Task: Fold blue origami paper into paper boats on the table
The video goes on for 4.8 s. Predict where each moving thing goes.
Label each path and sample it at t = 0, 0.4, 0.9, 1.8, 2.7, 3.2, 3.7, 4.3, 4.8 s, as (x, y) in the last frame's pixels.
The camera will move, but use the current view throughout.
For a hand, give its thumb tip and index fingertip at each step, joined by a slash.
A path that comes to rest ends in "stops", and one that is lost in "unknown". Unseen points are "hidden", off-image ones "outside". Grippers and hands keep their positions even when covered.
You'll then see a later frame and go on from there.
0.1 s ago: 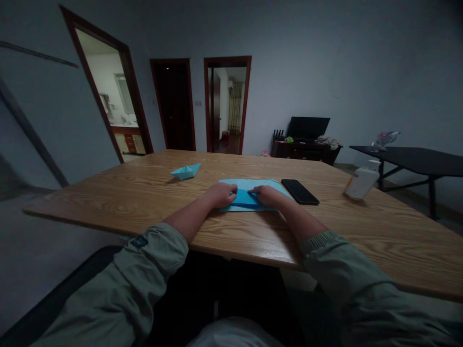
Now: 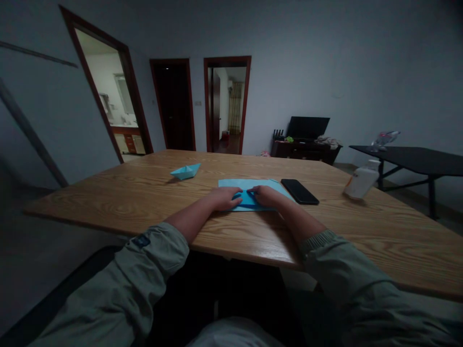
bright blue origami paper: (245, 199) (244, 199) (236, 198) (241, 198) (245, 201) (237, 179) (239, 182) (237, 192) (235, 194)
left hand: (241, 201)/(242, 193) (243, 208)/(240, 191) (242, 208)/(239, 191) (237, 198)/(232, 188) (241, 205)/(241, 196) (230, 173)/(233, 174) unknown
right hand: (252, 195)/(248, 191) (250, 195)/(248, 190) (239, 201)/(237, 191) (252, 195)/(250, 189) (249, 191)/(248, 187) (247, 175)/(245, 176) (254, 179)/(251, 180) (253, 195)/(247, 182) (245, 198)/(237, 192)

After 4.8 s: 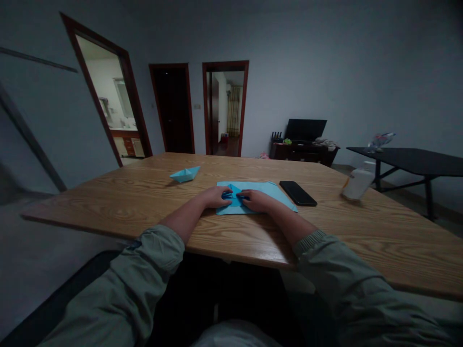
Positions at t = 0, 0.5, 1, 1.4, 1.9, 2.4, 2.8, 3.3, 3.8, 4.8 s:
left hand: (231, 203)/(234, 193) (232, 209)/(234, 198) (228, 208)/(234, 197) (227, 197)/(231, 196) (223, 195)/(227, 189) (209, 192)/(207, 189) (211, 194)/(212, 193) (215, 195)/(223, 190) (215, 195)/(222, 190) (220, 193)/(229, 190)
right hand: (243, 201)/(236, 194) (244, 207)/(238, 196) (247, 207)/(240, 197) (248, 199)/(244, 197) (248, 195)/(243, 192) (250, 195)/(244, 192) (251, 196)/(244, 191) (253, 194)/(247, 187) (251, 193)/(252, 192) (247, 196)/(240, 196)

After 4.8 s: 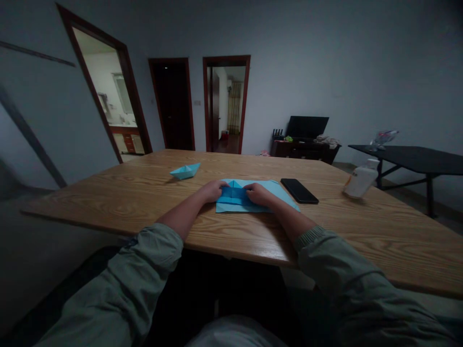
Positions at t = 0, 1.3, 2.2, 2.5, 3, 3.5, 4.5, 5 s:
bright blue origami paper: (234, 194) (236, 190) (236, 168) (237, 174) (236, 183) (235, 181) (235, 183) (237, 193)
left hand: (221, 190)/(230, 187) (230, 188)/(230, 186) (233, 173)/(234, 170) (227, 173)/(230, 170) (228, 179)/(226, 171) (226, 176)/(224, 169) (226, 179)/(224, 173) (228, 206)/(231, 191)
right hand: (248, 194)/(241, 194) (241, 188)/(241, 188) (234, 187)/(230, 177) (255, 173)/(255, 164) (253, 176)/(254, 173) (253, 177)/(255, 176) (254, 177)/(255, 177) (254, 194)/(253, 194)

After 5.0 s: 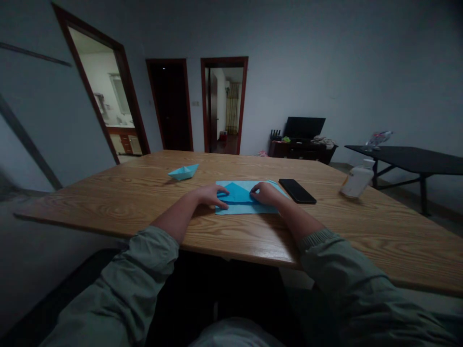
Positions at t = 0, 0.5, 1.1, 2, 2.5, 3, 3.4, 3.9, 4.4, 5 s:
left hand: (227, 207)/(229, 192) (218, 194)/(221, 192) (214, 193)/(214, 186) (216, 196)/(213, 197) (215, 193)/(213, 194) (237, 201)/(233, 190) (237, 201)/(230, 188) (239, 203)/(237, 190) (233, 199)/(231, 184) (225, 193)/(228, 188)
right hand: (252, 195)/(251, 194) (252, 196)/(247, 193) (253, 193)/(249, 188) (255, 193)/(257, 190) (254, 192)/(252, 192) (237, 198)/(237, 190) (236, 200)/(237, 189) unknown

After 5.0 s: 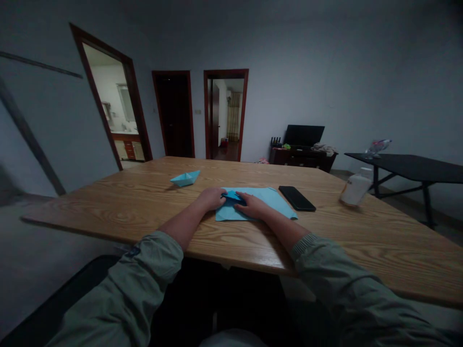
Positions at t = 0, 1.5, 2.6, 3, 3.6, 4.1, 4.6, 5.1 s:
bright blue origami paper: (232, 196) (234, 173) (236, 183) (236, 188) (237, 199) (236, 199) (235, 200) (239, 196)
left hand: (225, 199)/(228, 194) (237, 182)/(234, 176) (226, 183)/(226, 176) (224, 185)/(226, 180) (231, 208)/(235, 199) (229, 196)/(228, 197) (233, 203)/(228, 191) (237, 201)/(236, 196)
right hand: (236, 206)/(235, 192) (237, 185)/(231, 184) (246, 184)/(243, 180) (249, 188)/(245, 182) (248, 205)/(241, 198) (245, 197)/(246, 200) (243, 200)/(239, 193) (239, 196)/(239, 188)

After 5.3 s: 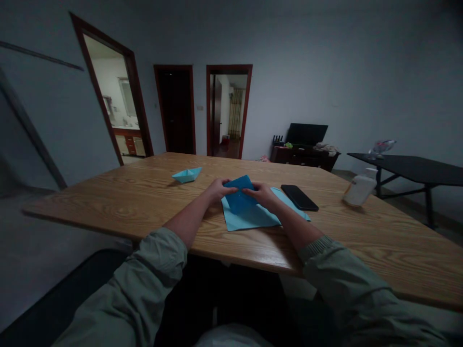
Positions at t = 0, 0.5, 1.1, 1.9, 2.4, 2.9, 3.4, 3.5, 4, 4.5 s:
bright blue origami paper: (240, 192) (245, 182) (245, 185) (243, 185) (241, 186) (241, 188) (241, 187) (241, 187) (236, 184) (238, 184)
right hand: (242, 190)/(239, 187) (250, 179)/(248, 178) (249, 182)/(245, 182) (241, 186)/(239, 184) (244, 183)/(241, 184) (245, 183)/(242, 185) (247, 182)/(244, 186) (247, 182)/(244, 186) (241, 187)/(243, 175) (236, 190)/(235, 177)

